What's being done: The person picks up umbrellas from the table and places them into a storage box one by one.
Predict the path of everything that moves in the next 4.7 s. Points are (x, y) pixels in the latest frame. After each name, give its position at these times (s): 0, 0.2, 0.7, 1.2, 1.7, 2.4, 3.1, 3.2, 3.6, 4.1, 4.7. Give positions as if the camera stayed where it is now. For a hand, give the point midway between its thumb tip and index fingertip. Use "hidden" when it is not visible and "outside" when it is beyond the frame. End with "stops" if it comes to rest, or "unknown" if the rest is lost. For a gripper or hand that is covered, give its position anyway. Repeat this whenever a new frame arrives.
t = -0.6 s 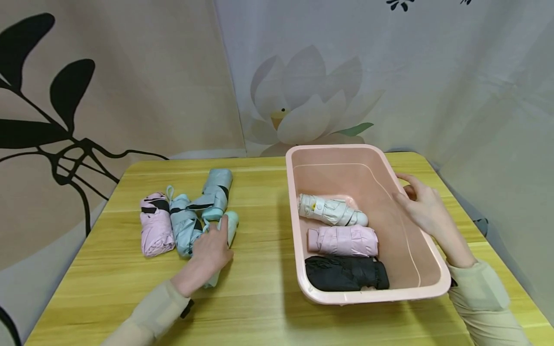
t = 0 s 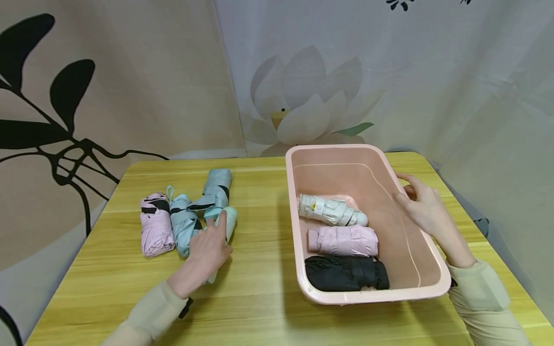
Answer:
mint green folded umbrella: (218, 244) (218, 239) (221, 222) (233, 200) (247, 179) (274, 158) (302, 152) (307, 152) (327, 153) (349, 158) (341, 170)
left hand: (222, 228) (221, 224) (227, 212) (244, 192) (259, 173) (286, 158) (313, 151) (317, 150) (336, 151) (358, 157) (350, 168)

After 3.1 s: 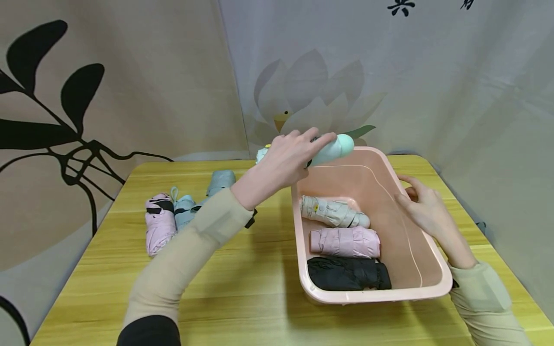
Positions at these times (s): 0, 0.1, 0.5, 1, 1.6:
mint green folded umbrella: (305, 153) (310, 153) (330, 154) (351, 159) (344, 172)
left hand: (316, 153) (319, 151) (338, 152) (360, 159) (352, 169)

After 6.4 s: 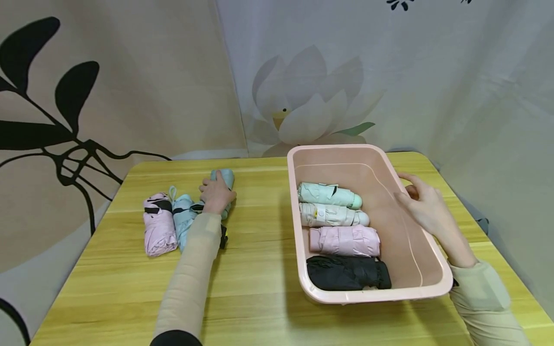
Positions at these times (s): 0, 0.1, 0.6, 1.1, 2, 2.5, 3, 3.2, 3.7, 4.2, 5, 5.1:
light blue folded umbrella: (220, 193) (220, 193) (222, 194) (224, 195) (226, 196) (229, 193) (234, 184) (236, 177) (247, 163) (263, 157) (298, 163) (303, 165)
left hand: (221, 181) (221, 181) (222, 181) (224, 182) (227, 182) (231, 179) (236, 169) (239, 163) (253, 153) (271, 148) (308, 158) (312, 160)

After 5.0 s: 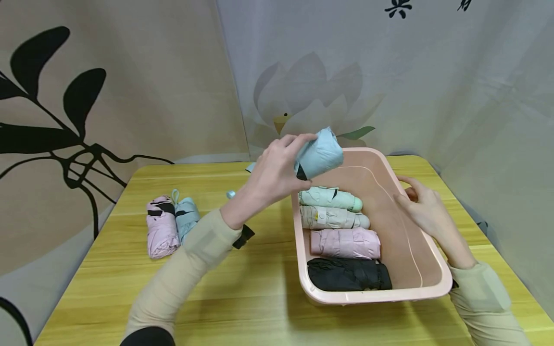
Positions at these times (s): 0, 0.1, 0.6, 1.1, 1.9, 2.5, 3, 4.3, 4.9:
light blue folded umbrella: (299, 165) (304, 167) (330, 181) (362, 200) (369, 234) (365, 262) (358, 274) stops
left hand: (308, 161) (313, 163) (341, 178) (374, 200) (388, 232) (371, 266) (374, 267) (320, 167) (231, 169)

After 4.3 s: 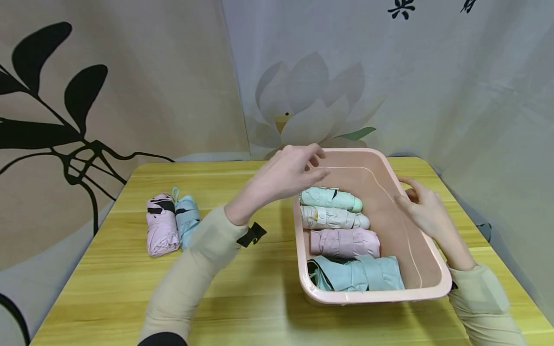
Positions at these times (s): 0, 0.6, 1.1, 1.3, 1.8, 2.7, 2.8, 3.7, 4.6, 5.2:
blue folded umbrella with black markings: (189, 223) (189, 223) (189, 223) (189, 223) (196, 226) (199, 226) (200, 226) (211, 224) (225, 220) (234, 206)
left hand: (322, 167) (232, 168) (187, 199) (181, 205) (188, 215) (194, 214) (195, 214) (208, 211) (224, 205) (233, 195)

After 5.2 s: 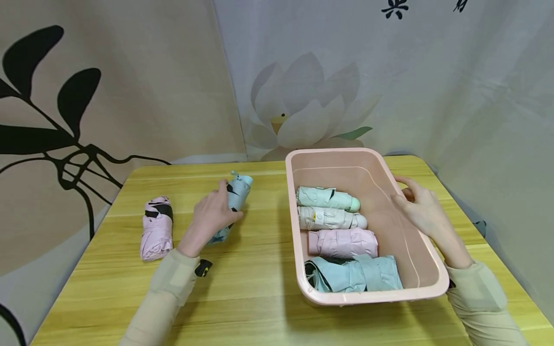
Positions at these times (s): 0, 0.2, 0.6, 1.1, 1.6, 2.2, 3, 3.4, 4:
blue folded umbrella with black markings: (229, 208) (232, 202) (240, 190) (256, 179) (277, 174) (304, 182) (338, 201) (346, 214) (349, 225)
left hand: (230, 197) (234, 191) (240, 182) (254, 173) (274, 170) (304, 176) (339, 198) (350, 212) (355, 225)

